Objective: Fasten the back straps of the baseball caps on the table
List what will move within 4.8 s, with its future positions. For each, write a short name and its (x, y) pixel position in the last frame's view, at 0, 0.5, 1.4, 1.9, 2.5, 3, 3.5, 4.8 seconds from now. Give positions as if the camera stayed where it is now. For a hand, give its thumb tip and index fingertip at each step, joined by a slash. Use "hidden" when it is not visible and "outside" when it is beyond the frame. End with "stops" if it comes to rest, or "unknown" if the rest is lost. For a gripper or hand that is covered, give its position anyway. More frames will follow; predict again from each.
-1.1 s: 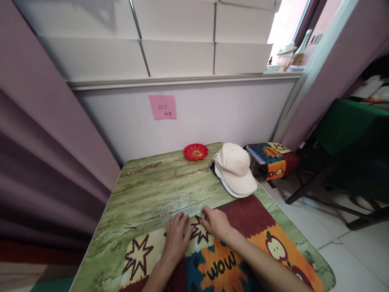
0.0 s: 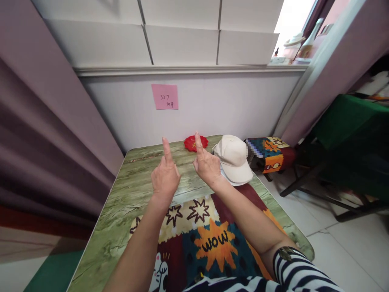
beige baseball cap: (233, 158) (231, 157) (201, 178) (190, 192) (182, 191) (175, 193) (174, 193) (177, 193)
left hand: (175, 166)/(165, 143) (177, 226)/(177, 213) (172, 172)/(188, 175) (183, 190)/(182, 189) (177, 193)/(174, 187) (173, 190)/(168, 191) (170, 192)/(166, 197) (175, 195)/(175, 192)
right hand: (198, 160)/(197, 137) (228, 153)/(239, 138) (210, 181)/(214, 162) (198, 206)/(204, 189) (185, 185)/(185, 190) (179, 184)/(178, 188) (176, 187)/(175, 191) (178, 188)/(178, 192)

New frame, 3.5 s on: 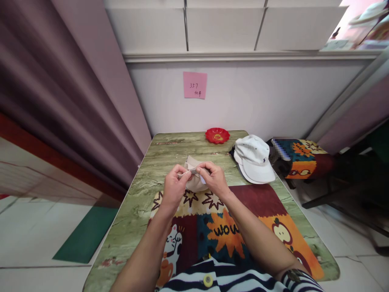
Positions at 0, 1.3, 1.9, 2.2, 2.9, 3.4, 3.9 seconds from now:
left hand: (193, 172)/(189, 176) (196, 177)/(196, 173) (197, 178)/(195, 174) (195, 177)/(193, 174) (188, 176)/(180, 178) (188, 178)/(190, 173) (180, 173)/(177, 169)
right hand: (198, 169)/(197, 172) (199, 171)/(199, 175) (198, 172)/(199, 177) (198, 171)/(199, 176) (190, 175)/(190, 177) (191, 174)/(187, 178) (207, 191)/(208, 168)

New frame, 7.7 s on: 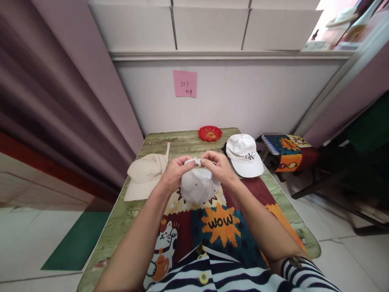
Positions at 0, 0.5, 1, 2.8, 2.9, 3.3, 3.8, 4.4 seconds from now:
white cap with small dark emblem: (199, 183) (193, 175) (198, 197) (144, 175) (144, 176) (146, 172) (146, 176) (151, 167)
left hand: (197, 162)/(195, 165) (177, 148)/(177, 150) (160, 178)/(183, 181) (137, 190)/(122, 190) (142, 187)/(123, 184) (142, 174)/(138, 172) (128, 179)/(114, 178) (156, 183)/(139, 162)
right hand: (201, 161)/(202, 164) (217, 162)/(209, 157) (213, 152)/(206, 153) (198, 188)/(197, 190) (198, 188)/(198, 190) stops

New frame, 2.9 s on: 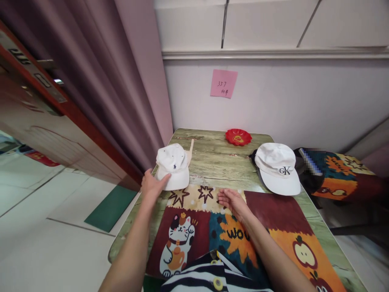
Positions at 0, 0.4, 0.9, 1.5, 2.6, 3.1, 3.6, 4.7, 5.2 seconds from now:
white cap with small dark emblem: (173, 165) (176, 162) (174, 166) (180, 159) (174, 158) stops
white CK logo cap: (277, 168) (277, 168) (277, 168) (277, 168) (273, 162) (275, 148) (236, 178) (241, 201) (225, 195)
left hand: (170, 175)/(154, 169) (172, 163)/(169, 161) (159, 165)/(148, 161) (182, 175)/(170, 152) (180, 170)/(159, 157) (220, 165)/(217, 163) (236, 161)/(236, 150) (230, 165)/(222, 170) (209, 147)/(204, 152)
right hand: (222, 189)/(221, 191) (225, 191)/(223, 193) (224, 191)/(222, 193) (223, 192)/(222, 194) (274, 148)/(284, 144) (292, 142)/(292, 142) (258, 185)/(257, 187) (238, 163)/(237, 171) (252, 154)/(246, 161)

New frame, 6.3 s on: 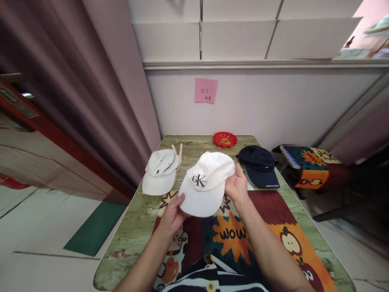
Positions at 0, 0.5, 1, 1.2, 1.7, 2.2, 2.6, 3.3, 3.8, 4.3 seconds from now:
white CK logo cap: (205, 182) (159, 170) (163, 163) (165, 163) (163, 167) stops
navy baseball cap: (258, 166) (258, 166) (258, 166) (259, 161) (264, 158) (243, 170) (243, 174) (223, 197) (212, 192) (216, 198)
left hand: (187, 195)/(187, 187) (147, 180)/(144, 178) (170, 177)/(150, 167) (171, 176)/(150, 167) (187, 174)/(181, 166) (225, 154)/(223, 148) (230, 165)/(230, 163) (216, 174)/(212, 177) (196, 151)/(197, 154) (188, 168)/(199, 176)
right hand: (236, 163)/(225, 161) (226, 172)/(219, 172) (258, 156)/(260, 157) (257, 153)/(266, 153) (269, 148)/(268, 151) (254, 161)/(256, 166) (262, 178)/(259, 185) (220, 171)/(222, 179) (246, 173)/(226, 169) (239, 163)/(224, 165)

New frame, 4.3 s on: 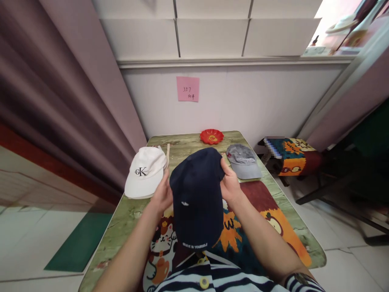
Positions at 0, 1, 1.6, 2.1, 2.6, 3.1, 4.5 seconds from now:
navy baseball cap: (198, 195) (146, 172) (147, 164) (145, 170) stops
gray baseball cap: (243, 161) (243, 161) (243, 161) (242, 159) (243, 158) (206, 167) (193, 204)
left hand: (172, 169)/(184, 175) (129, 183)/(122, 181) (156, 175)/(135, 167) (185, 180)/(182, 176) (200, 189)/(199, 189) (200, 155)/(200, 158) (194, 180)/(193, 180)
right hand: (220, 159)/(206, 162) (216, 169)/(204, 171) (241, 157)/(245, 155) (238, 158)/(238, 160) (236, 159)/(238, 159) (217, 173)/(216, 173) (200, 177)/(197, 172)

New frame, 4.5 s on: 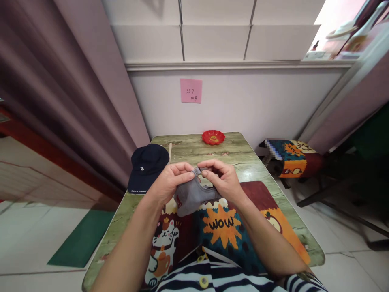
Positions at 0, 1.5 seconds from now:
gray baseball cap: (196, 192) (199, 212)
left hand: (196, 175)/(195, 175) (199, 186)/(198, 180)
right hand: (202, 172)/(199, 167) (203, 182)/(201, 177)

